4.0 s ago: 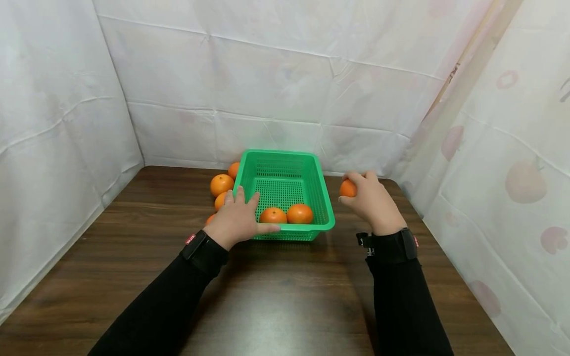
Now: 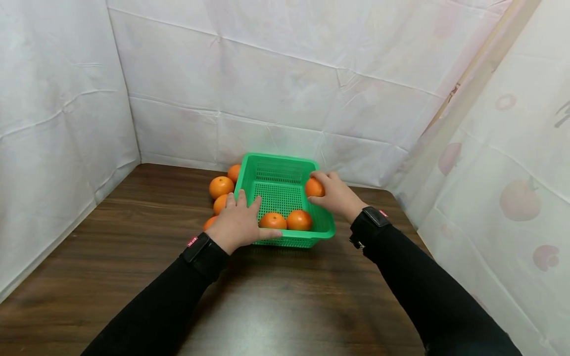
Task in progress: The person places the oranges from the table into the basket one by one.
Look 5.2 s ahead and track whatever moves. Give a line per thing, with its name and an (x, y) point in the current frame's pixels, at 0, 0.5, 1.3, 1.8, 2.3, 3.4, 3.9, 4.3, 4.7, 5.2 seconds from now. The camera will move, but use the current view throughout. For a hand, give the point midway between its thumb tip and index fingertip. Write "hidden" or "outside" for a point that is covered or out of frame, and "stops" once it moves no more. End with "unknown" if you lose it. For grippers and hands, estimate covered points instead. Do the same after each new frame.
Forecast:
orange: (314, 188) (311, 190) (309, 194) (308, 197) (306, 201) (301, 209) stops
right hand: (308, 187) (305, 190) (302, 195) (302, 201) (300, 205) (297, 214) (298, 211) (298, 209) (298, 205) (301, 204)

